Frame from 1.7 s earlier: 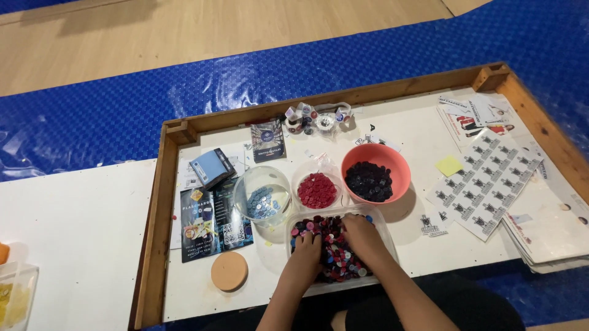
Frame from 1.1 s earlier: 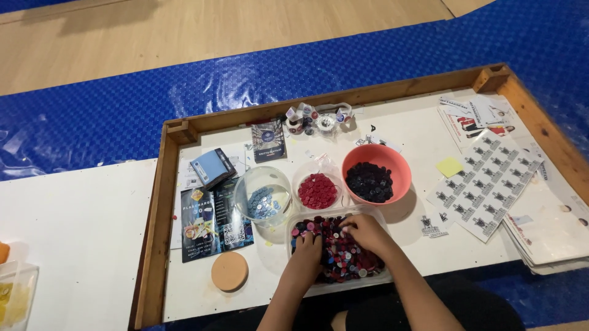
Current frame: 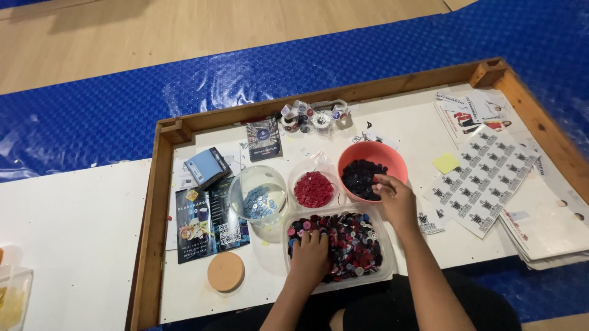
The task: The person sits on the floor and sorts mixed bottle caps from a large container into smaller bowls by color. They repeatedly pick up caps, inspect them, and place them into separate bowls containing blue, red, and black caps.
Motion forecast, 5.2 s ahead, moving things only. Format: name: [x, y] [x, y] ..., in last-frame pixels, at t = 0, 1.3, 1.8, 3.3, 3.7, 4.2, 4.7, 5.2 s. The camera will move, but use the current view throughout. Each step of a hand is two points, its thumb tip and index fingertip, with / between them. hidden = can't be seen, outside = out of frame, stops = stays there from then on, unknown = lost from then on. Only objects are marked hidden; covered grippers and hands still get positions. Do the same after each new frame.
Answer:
left hand: [323, 254]/[323, 237] [328, 249]/[325, 234] [340, 250]/[341, 241] [316, 241]/[314, 238] [338, 278]/[318, 233] [309, 273]/[323, 242] [315, 251]/[321, 238] [318, 260]/[322, 237]
right hand: [381, 187]/[375, 177] [373, 188]/[374, 192] [345, 190]/[333, 176] [342, 267]/[334, 234] [338, 242]/[337, 235] [354, 264]/[333, 232] [345, 247]/[331, 223] [336, 274]/[327, 228]

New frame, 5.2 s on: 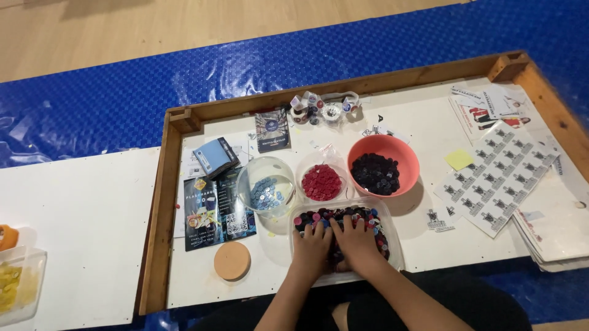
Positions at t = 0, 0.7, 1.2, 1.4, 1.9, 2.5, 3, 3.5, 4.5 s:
left hand: [324, 253]/[328, 230] [311, 261]/[324, 230] [317, 244]/[325, 228] [330, 250]/[339, 224] [297, 249]/[310, 248] [299, 237]/[305, 227] [292, 238]/[303, 233] [297, 233]/[302, 231] [297, 234]/[302, 229]
right hand: [341, 268]/[334, 221] [369, 259]/[351, 221] [364, 241]/[344, 219] [367, 250]/[350, 226] [343, 254]/[327, 254] [320, 267]/[304, 248] [329, 253]/[321, 255] [318, 250]/[312, 247] [312, 264]/[305, 257]

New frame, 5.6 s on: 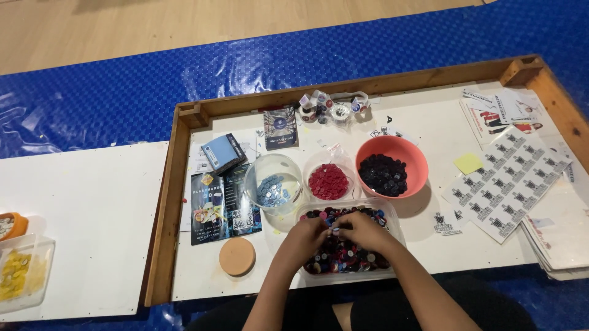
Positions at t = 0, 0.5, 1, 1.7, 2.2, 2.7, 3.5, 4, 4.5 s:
light blue button: [329, 231] [313, 214] [298, 198] hidden hidden hidden hidden hidden hidden
left hand: [331, 232]/[327, 230] [316, 222]/[316, 216] [296, 207]/[300, 202] [301, 234]/[304, 233] [297, 231]/[303, 230] [296, 230]/[302, 228] [313, 250]/[310, 246] [312, 245]/[309, 240] [325, 237]/[323, 241]
right hand: [334, 234]/[330, 230] [335, 240]/[334, 237] [343, 228]/[339, 224] [330, 256]/[327, 258] [314, 261]/[313, 232] [350, 250]/[334, 245] [323, 246]/[320, 249] [326, 264]/[320, 249] [348, 232]/[349, 235]

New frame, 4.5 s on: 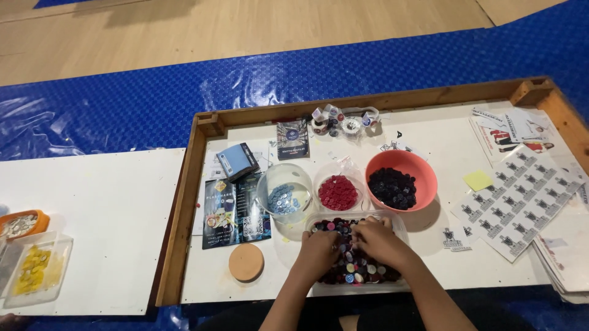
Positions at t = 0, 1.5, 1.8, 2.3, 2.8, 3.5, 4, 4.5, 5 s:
left hand: [336, 247]/[334, 250] [283, 205]/[286, 207] [290, 203]/[292, 193] [341, 274]/[336, 238] [339, 263]/[337, 234] [329, 271]/[332, 262] [329, 269]/[333, 267] [333, 275]/[328, 260] [341, 263]/[334, 257]
right hand: [359, 243]/[360, 245] [342, 275]/[330, 259] [365, 272]/[362, 229] [355, 249]/[352, 226] [363, 268]/[362, 233] [380, 283]/[377, 245] [365, 271]/[369, 240] [371, 284]/[370, 247] [360, 255]/[366, 233]

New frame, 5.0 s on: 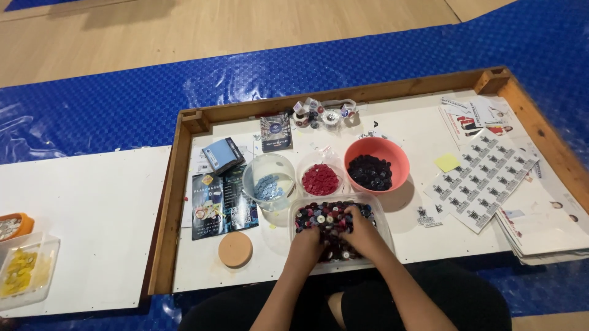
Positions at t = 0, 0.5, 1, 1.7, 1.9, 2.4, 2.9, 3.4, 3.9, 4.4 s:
left hand: [324, 243]/[317, 239] [330, 232]/[317, 209] [330, 234]/[324, 229] [334, 234]/[323, 215] [334, 241]/[334, 235] [321, 225]/[304, 209] [324, 220]/[316, 206] [329, 259]/[330, 256] [321, 244]/[331, 243] [322, 243]/[324, 240]
right hand: [340, 234]/[345, 214] [332, 237]/[334, 209] [354, 224]/[349, 225] [336, 223]/[329, 204] [345, 235]/[329, 228] [350, 216]/[354, 205] [339, 217]/[329, 206] [358, 252]/[353, 253] [353, 229]/[353, 229] [346, 239]/[343, 236]

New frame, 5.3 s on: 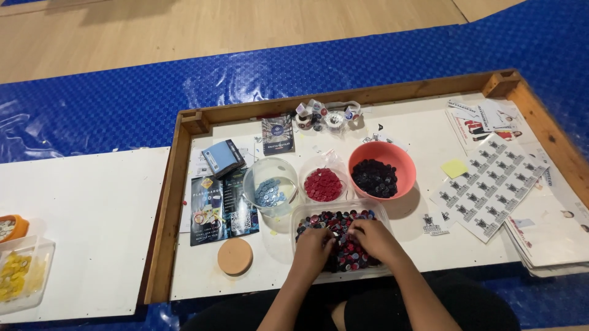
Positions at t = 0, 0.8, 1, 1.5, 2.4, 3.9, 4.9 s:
black button: [352, 232] [384, 180] hidden hidden hidden hidden hidden
left hand: [333, 241]/[333, 240] [332, 249]/[327, 244] [326, 247]/[326, 243] [324, 238]/[326, 239] [335, 248]/[333, 243] [316, 244]/[318, 245] [317, 243]/[316, 245]
right hand: [351, 229]/[350, 236] [385, 186]/[386, 173] [378, 199]/[374, 191] [337, 248]/[337, 243] [360, 212]/[356, 207] [337, 245]/[339, 247] [338, 237]/[336, 240]

